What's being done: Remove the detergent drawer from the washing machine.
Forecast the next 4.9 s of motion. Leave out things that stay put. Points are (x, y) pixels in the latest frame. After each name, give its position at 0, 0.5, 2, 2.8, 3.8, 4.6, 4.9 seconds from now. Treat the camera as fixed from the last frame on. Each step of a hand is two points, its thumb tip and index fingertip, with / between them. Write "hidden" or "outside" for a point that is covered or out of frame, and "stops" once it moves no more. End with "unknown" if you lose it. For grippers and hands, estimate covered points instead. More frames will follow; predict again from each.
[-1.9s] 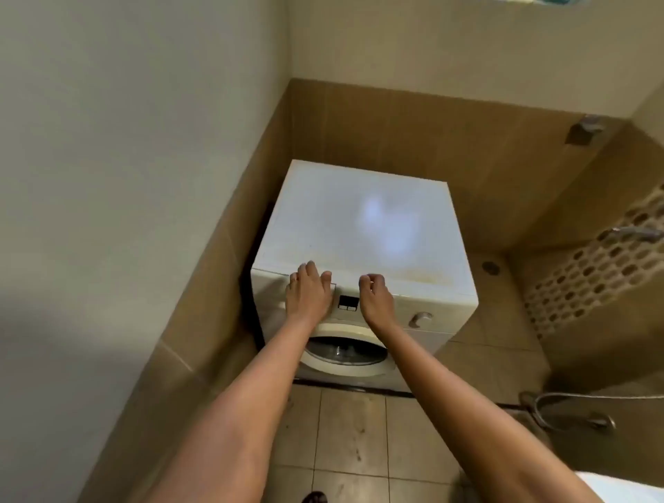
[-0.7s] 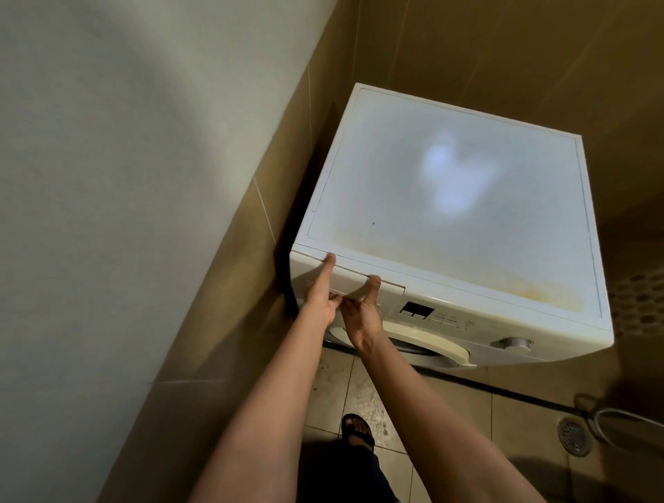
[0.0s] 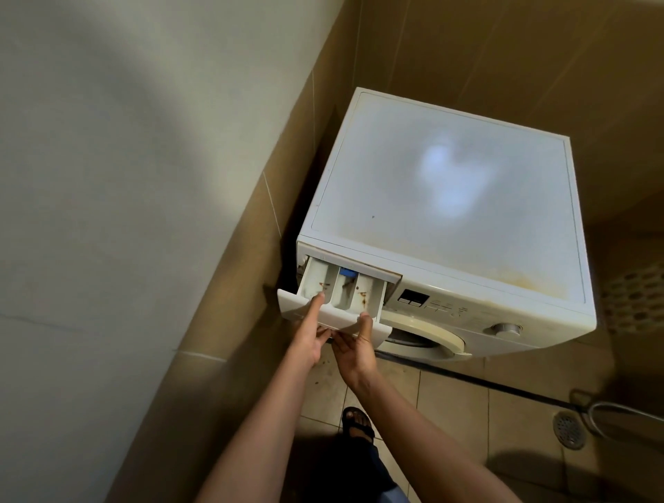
white detergent drawer with blue insert: (340, 297) (337, 308) (336, 304) (332, 301) (330, 315) (327, 345) (348, 381)
left hand: (326, 298)/(314, 311) (324, 322)/(307, 329) (318, 320)/(308, 328) (315, 318)/(303, 326) (322, 342)/(311, 336) (316, 372)/(302, 369) (329, 405)/(313, 397)
right hand: (359, 314)/(338, 322) (355, 335)/(336, 342) (345, 280)/(354, 282) (348, 280)/(352, 286) (338, 292)/(346, 299) (357, 315)/(350, 330) (426, 331)/(420, 334)

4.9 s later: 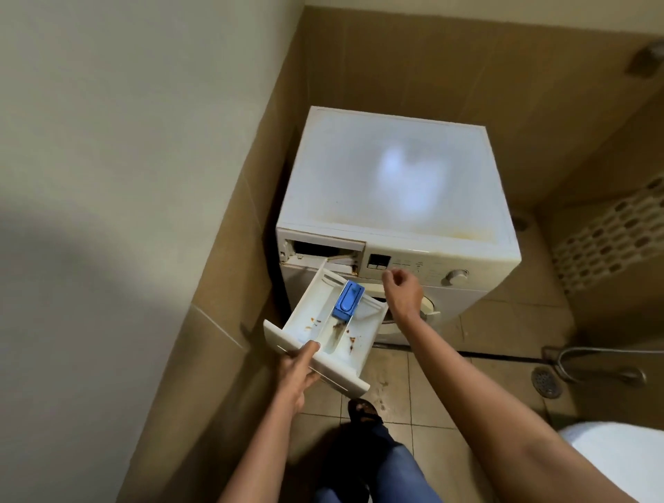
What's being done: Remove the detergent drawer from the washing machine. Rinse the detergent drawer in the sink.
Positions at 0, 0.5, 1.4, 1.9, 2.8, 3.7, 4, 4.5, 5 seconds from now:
white detergent drawer with blue insert: (332, 327) (504, 341) hidden hidden hidden hidden hidden hidden hidden
left hand: (319, 347)/(305, 350) (477, 354)/(450, 341) unknown
right hand: (386, 273)/(382, 277) (640, 353)/(629, 352) unknown

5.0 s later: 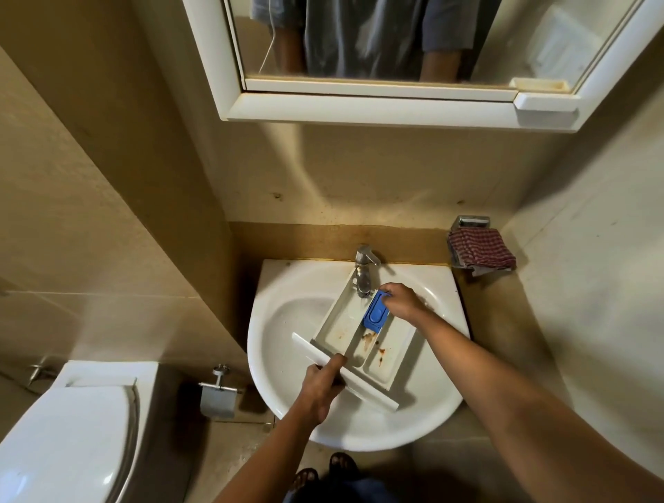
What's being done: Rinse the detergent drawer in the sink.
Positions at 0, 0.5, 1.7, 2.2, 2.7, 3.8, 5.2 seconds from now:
white detergent drawer with blue insert: (362, 342) (357, 337) (322, 334) (337, 330) (347, 330) (359, 338) (365, 346)
left hand: (346, 360)/(341, 360) (339, 358)/(340, 358) (315, 340)/(300, 363) (342, 360)/(323, 365) (312, 364)/(296, 376) (334, 366)/(341, 357) (336, 348)/(334, 361)
right hand: (387, 299)/(380, 288) (388, 299)/(380, 288) (372, 307)/(365, 299) (370, 332)/(377, 327) (389, 327)/(387, 326) (394, 328)/(396, 328) (406, 338)/(413, 332)

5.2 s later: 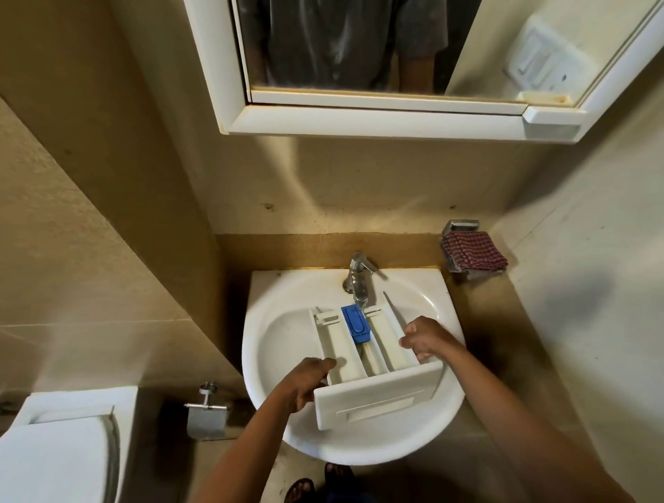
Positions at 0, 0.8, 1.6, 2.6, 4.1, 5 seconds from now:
white detergent drawer with blue insert: (366, 356) (364, 353) (364, 356) (364, 378) (365, 358) (346, 345)
left hand: (337, 361)/(335, 373) (329, 363)/(333, 366) (330, 364)/(331, 361) (329, 388)/(328, 392) (333, 359)/(333, 374) (327, 363)/(314, 349)
right hand: (405, 345)/(413, 338) (407, 353)/(420, 354) (403, 358)/(416, 360) (406, 361)/(416, 355) (399, 337)/(403, 334) (366, 365)/(361, 365)

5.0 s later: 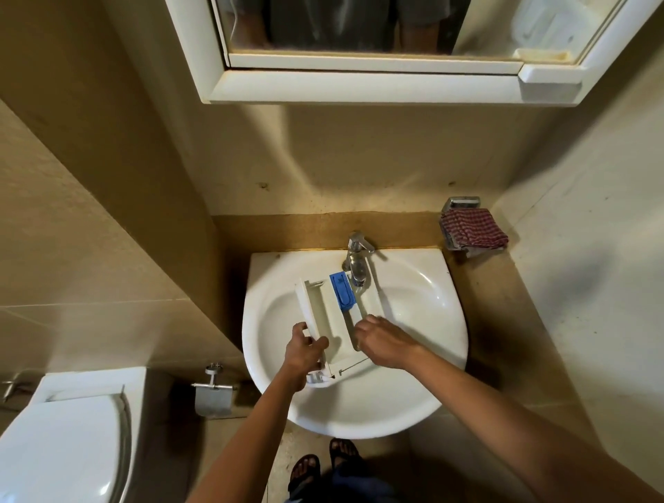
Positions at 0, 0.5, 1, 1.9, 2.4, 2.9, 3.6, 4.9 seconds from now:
white detergent drawer with blue insert: (345, 324) (343, 320) (342, 321) (343, 321) (345, 329) (330, 327) (324, 324) (332, 328)
left hand: (326, 341)/(313, 328) (318, 338)/(308, 322) (322, 340)/(309, 325) (324, 334)/(315, 318) (320, 339)/(313, 331) (310, 340)/(299, 341) (307, 339)/(296, 338) (304, 335)/(299, 339)
right hand: (365, 343)/(360, 343) (360, 341)/(352, 345) (359, 340)/(354, 346) (341, 334)/(333, 303) (358, 329)/(345, 318) (357, 333)/(341, 319) (358, 332)/(345, 327) (358, 310)/(348, 280)

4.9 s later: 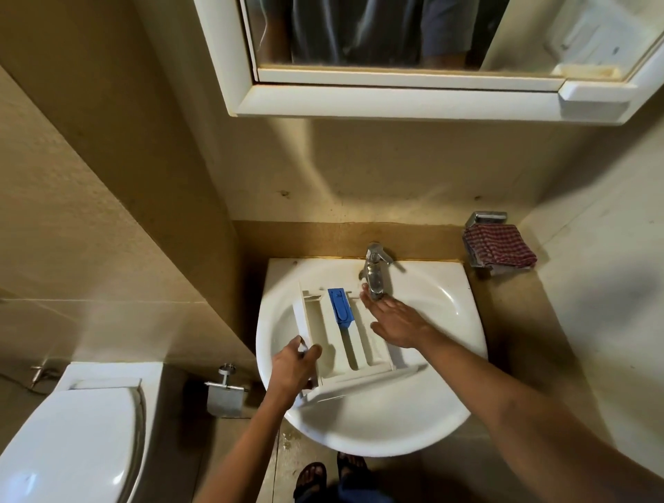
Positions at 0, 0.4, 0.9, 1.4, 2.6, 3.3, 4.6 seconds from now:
white detergent drawer with blue insert: (345, 340) (345, 340) (323, 333) (337, 341) (338, 342) (330, 341) (323, 326)
left hand: (317, 345)/(312, 349) (319, 353)/(305, 342) (332, 367)/(309, 358) (353, 372)/(322, 357) (338, 363)/(318, 345) (331, 364)/(307, 340) (317, 351)/(294, 331)
right hand: (373, 322)/(364, 291) (375, 328)/(375, 303) (385, 312)/(382, 306) (387, 330)/(389, 328) (373, 353)/(369, 329) (375, 365)/(363, 335) (360, 313)/(358, 288)

